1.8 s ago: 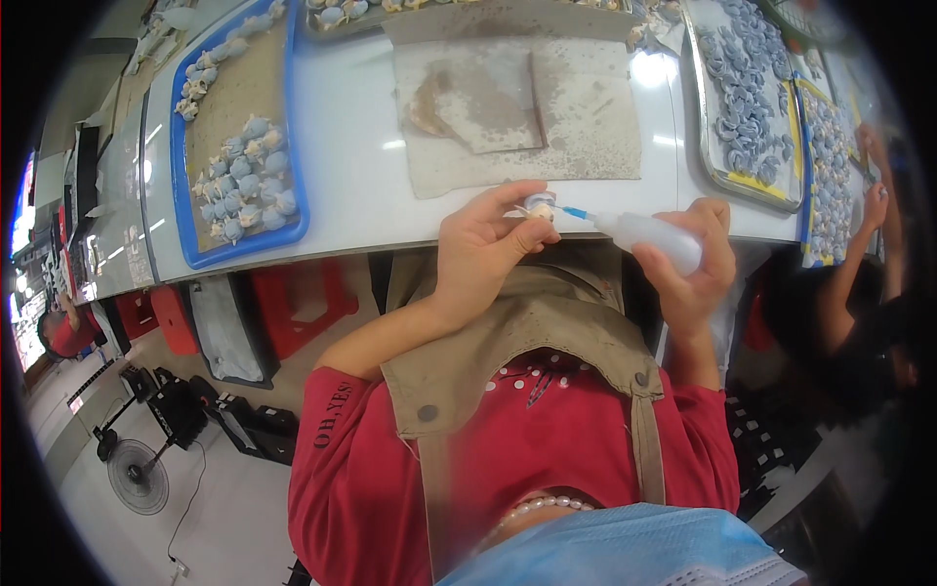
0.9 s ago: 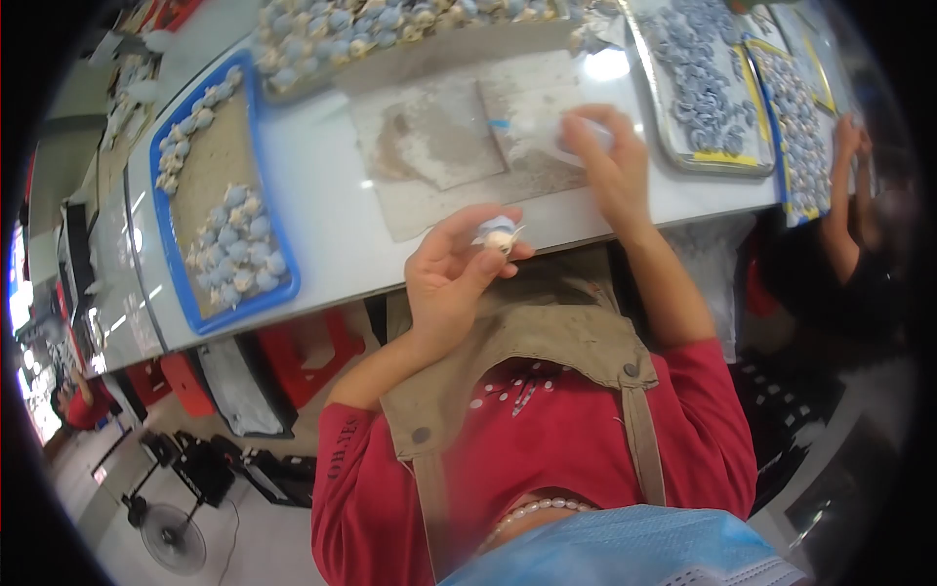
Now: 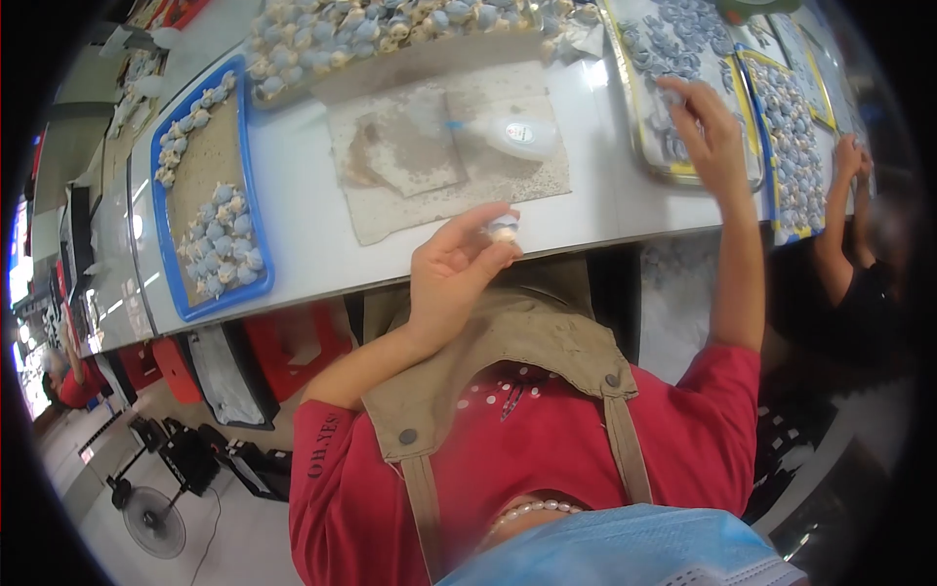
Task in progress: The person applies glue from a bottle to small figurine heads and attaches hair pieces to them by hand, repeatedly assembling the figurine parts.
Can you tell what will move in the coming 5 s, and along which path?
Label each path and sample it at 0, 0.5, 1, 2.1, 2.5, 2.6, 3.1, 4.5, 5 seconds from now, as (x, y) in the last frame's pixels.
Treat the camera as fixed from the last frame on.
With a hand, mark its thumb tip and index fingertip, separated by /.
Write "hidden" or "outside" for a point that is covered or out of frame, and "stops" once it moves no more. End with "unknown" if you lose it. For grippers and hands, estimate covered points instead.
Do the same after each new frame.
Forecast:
glue bottle with blue nozzle: (515, 136) (515, 136) (515, 136) (515, 136) (515, 136) (515, 136) (515, 136) (579, 254) (589, 253)
small figurine head: (502, 230) (511, 240) (481, 240) (550, 288) (430, 252) hidden hidden hidden hidden
light blue hair piece: (669, 97) (518, 243) (482, 241) (550, 289) (430, 253) hidden hidden hidden hidden
left hand: (505, 250)/(502, 207) (521, 262)/(517, 214) (484, 255)/(491, 223) (545, 302)/(557, 273) (401, 240)/(408, 204) (252, 172)/(241, 146) (166, 173)/(156, 168) (469, 262)/(462, 226) (469, 258)/(462, 223)
right hand: (673, 117)/(664, 94) (540, 256)/(531, 235) (513, 256)/(507, 240) (554, 311)/(541, 260) (488, 287)/(474, 204) (494, 243)/(484, 167) (548, 111)/(550, 94) (552, 263)/(576, 239) (568, 256)/(589, 234)

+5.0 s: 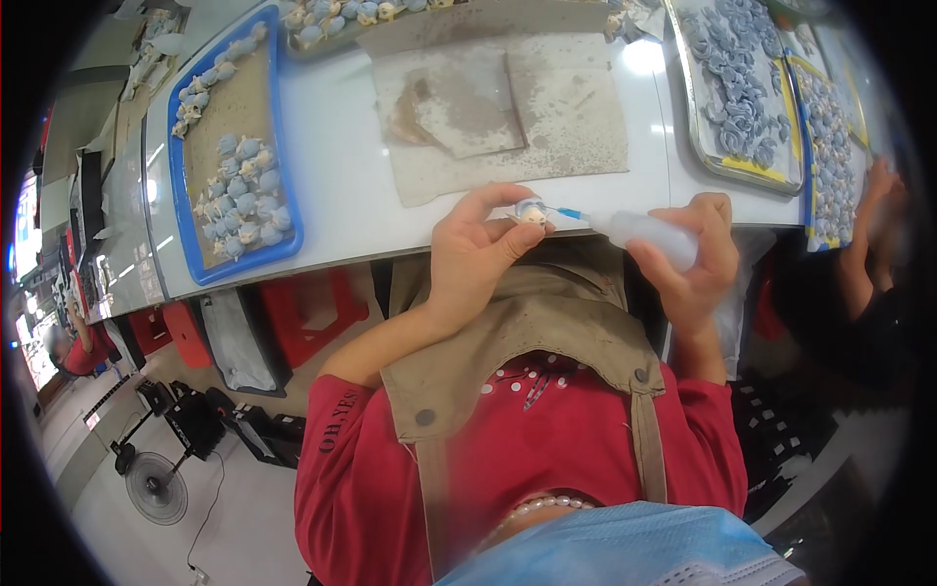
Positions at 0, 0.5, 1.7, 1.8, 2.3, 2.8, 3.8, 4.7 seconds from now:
glue bottle with blue nozzle: (649, 237) (609, 140) (596, 118) stops
small figurine head: (531, 214) (514, 213) (574, 216) (565, 215) (553, 233) (603, 269) (672, 396) hidden
light blue hair piece: hidden hidden (577, 225) (565, 222) (553, 233) (603, 271) (672, 396) hidden
left hand: (536, 231)/(527, 192) (517, 230)/(509, 187) (577, 237)/(574, 186) (568, 234)/(567, 186) (554, 244)/(562, 203) (604, 289)/(616, 257) (659, 407)/(686, 384) (195, 164)/(190, 164)
right hand: (639, 239)/(663, 219) (617, 135)/(625, 129) (598, 239)/(605, 221) (594, 237)/(597, 223) (573, 237)/(573, 194) (604, 290)/(589, 232) (675, 388)/(644, 320) (719, 235)/(708, 210)

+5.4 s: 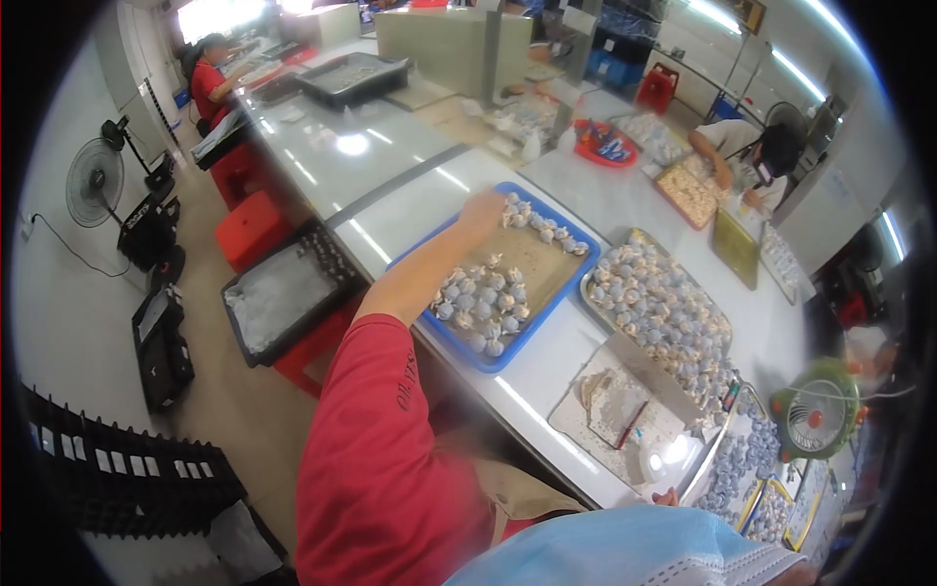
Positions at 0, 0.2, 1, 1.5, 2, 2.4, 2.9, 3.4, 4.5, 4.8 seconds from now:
glue bottle with blue nozzle: (649, 457) (649, 457) (649, 457) (650, 488) (636, 513) (636, 511) (645, 509) (659, 451) (665, 435) (665, 435)
small figurine head: hidden hidden (616, 461) (611, 453) (608, 464) (606, 463) (618, 463) (617, 452) (630, 478) (628, 480)
left hand: (495, 210)/(497, 203) (497, 212)/(501, 203) (616, 468)/(623, 456) (611, 461)/(617, 446) (607, 474)/(615, 455) (605, 472)/(611, 455) (618, 468)/(621, 457) (615, 448)/(620, 447) (628, 485)/(635, 473) (626, 486)/(633, 473)
right hand: (670, 495)/(673, 488) (666, 497)/(669, 490) (674, 459)/(683, 449) (653, 477)/(658, 473) (637, 499)/(658, 492) (637, 498)/(656, 491) (646, 496)/(663, 492) (669, 446)/(671, 447) (720, 489)/(727, 481) (717, 483)/(721, 473)

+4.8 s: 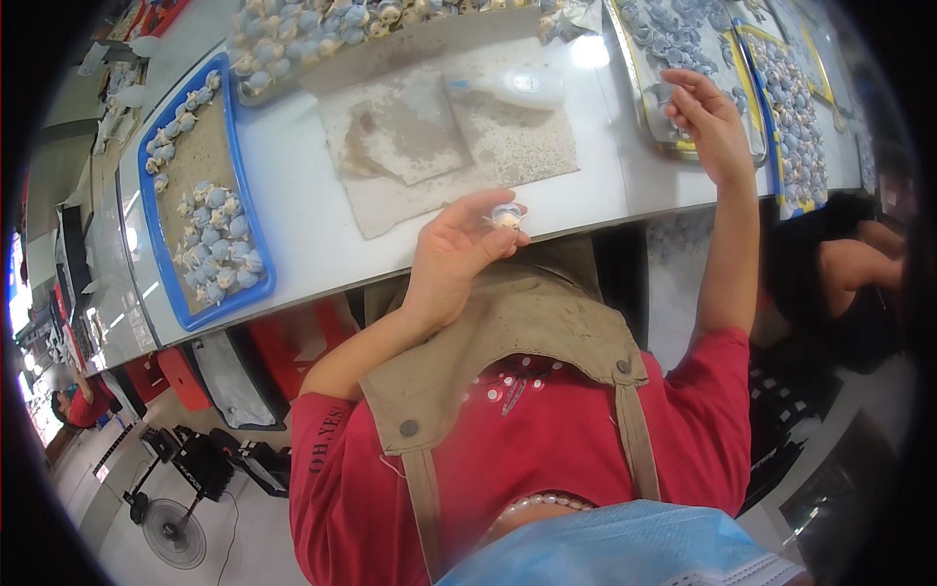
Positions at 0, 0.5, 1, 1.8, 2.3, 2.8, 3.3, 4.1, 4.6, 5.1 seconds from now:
glue bottle with blue nozzle: (523, 88) (523, 88) (523, 88) (523, 88) (523, 88) (523, 88) (523, 88) (542, 113) (583, 239) (570, 238)
small figurine head: (507, 218) (497, 216) (498, 230) (504, 253) (526, 271) (442, 255) hidden hidden hidden hidden
small figurine head: hidden hidden hidden hidden hidden hidden hidden (482, 226) (463, 234) (453, 232)
light blue hair piece: (666, 92) (601, 173) (506, 236) (504, 253) (526, 273) (442, 255) hidden hidden hidden hidden
left hand: (509, 234)/(509, 195) (502, 237)/(500, 194) (499, 248)/(502, 205) (504, 263)/(515, 228) (523, 289)/(535, 254) (422, 257)/(426, 220) (146, 185)/(141, 187) (479, 238)/(485, 201) (474, 251)/(467, 212) (459, 249)/(452, 211)
right hand: (676, 91)/(668, 73) (600, 188)/(602, 153) (520, 247)/(523, 222) (527, 256)/(527, 231) (531, 284)/(510, 233) (487, 258)/(468, 196) (548, 125)/(542, 104) (537, 140)/(548, 118) (567, 246)/(589, 218) (556, 245)/(575, 221)

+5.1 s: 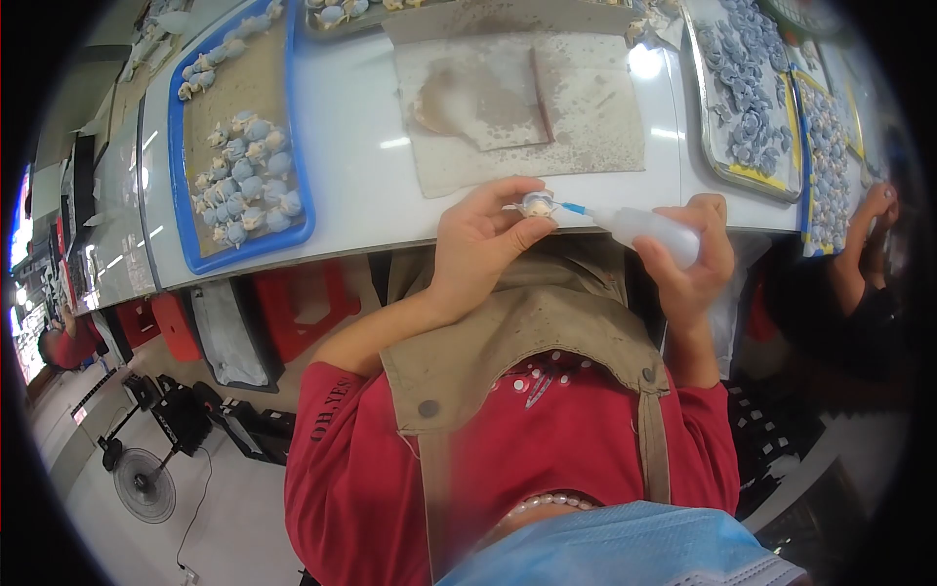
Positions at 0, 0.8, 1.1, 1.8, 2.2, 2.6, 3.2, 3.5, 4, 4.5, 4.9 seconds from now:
glue bottle with blue nozzle: (651, 234) (628, 147) (595, 102) stops
small figurine head: (537, 207) (532, 201) (524, 198) (546, 218) (561, 209) (535, 197) (582, 225) (600, 254) (245, 117) hidden hidden
light blue hair piece: hidden hidden hidden hidden (582, 218) (536, 204) (582, 226) (600, 256) (245, 117) hidden hidden
left hand: (542, 225)/(537, 186) (536, 215)/(531, 178) (527, 215)/(525, 177) (558, 232)/(555, 189) (563, 229)/(561, 187) (538, 213)/(542, 179) (580, 247)/(592, 207) (600, 275)/(611, 244) (260, 135)/(247, 104) (171, 97)/(168, 89) (185, 102)/(183, 98)
right hand: (638, 238)/(661, 219) (647, 135)/(640, 135) (677, 113)/(679, 104) (708, 152)/(708, 132) (586, 230)/(597, 204) (561, 216)/(563, 202) (586, 245)/(578, 184) (601, 268)/(597, 219) (662, 153)/(647, 125) (644, 74)/(638, 59) (647, 81)/(645, 66)

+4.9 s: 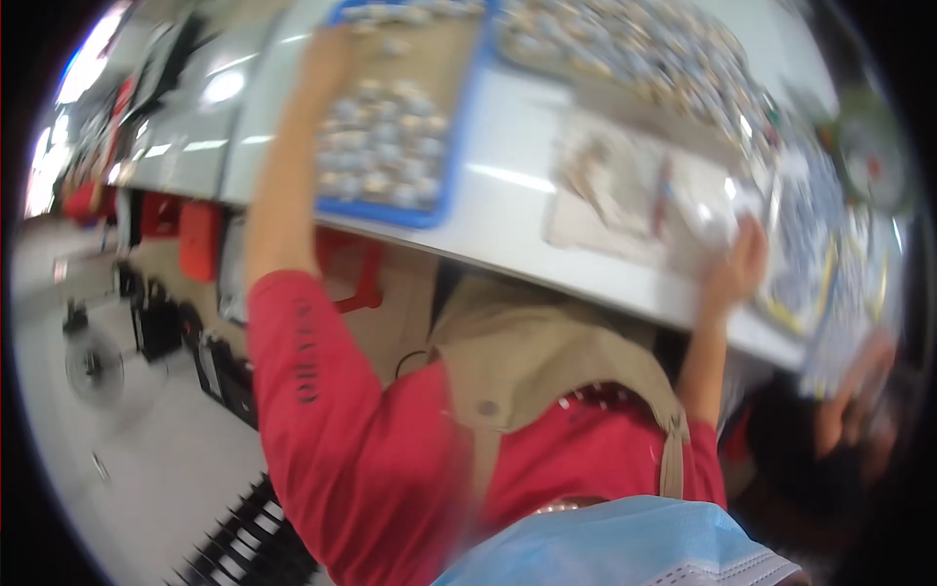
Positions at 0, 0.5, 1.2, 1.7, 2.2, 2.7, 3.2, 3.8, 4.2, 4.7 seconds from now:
glue bottle with blue nozzle: (706, 209) (715, 235) (721, 321) (713, 347) (704, 351) (710, 351) (716, 341) (718, 235) stops
small figurine head: hidden (645, 290) (648, 303) (648, 298) (638, 302) (639, 299) (641, 293) (639, 263) (670, 293) (676, 307)
light blue hair piece: hidden hidden hidden hidden hidden hidden hidden (797, 247) (790, 257) (680, 314)
left hand: (347, 42)/(343, 37) (643, 269)/(648, 266) (651, 309)/(654, 280) (648, 317)/(653, 283) (640, 319)/(644, 286) (641, 315)/(642, 284) (642, 306)/(644, 278) (641, 278)/(643, 246) (669, 307)/(672, 274) (675, 322)/(677, 287)
right hand: (745, 229)/(746, 216) (714, 250)/(732, 233) (726, 327)/(730, 313) (706, 348)/(727, 336) (687, 347)/(716, 340) (694, 348)/(722, 341) (700, 337)/(724, 327) (786, 245)/(797, 238) (781, 266)/(787, 249) (678, 325)/(694, 308)

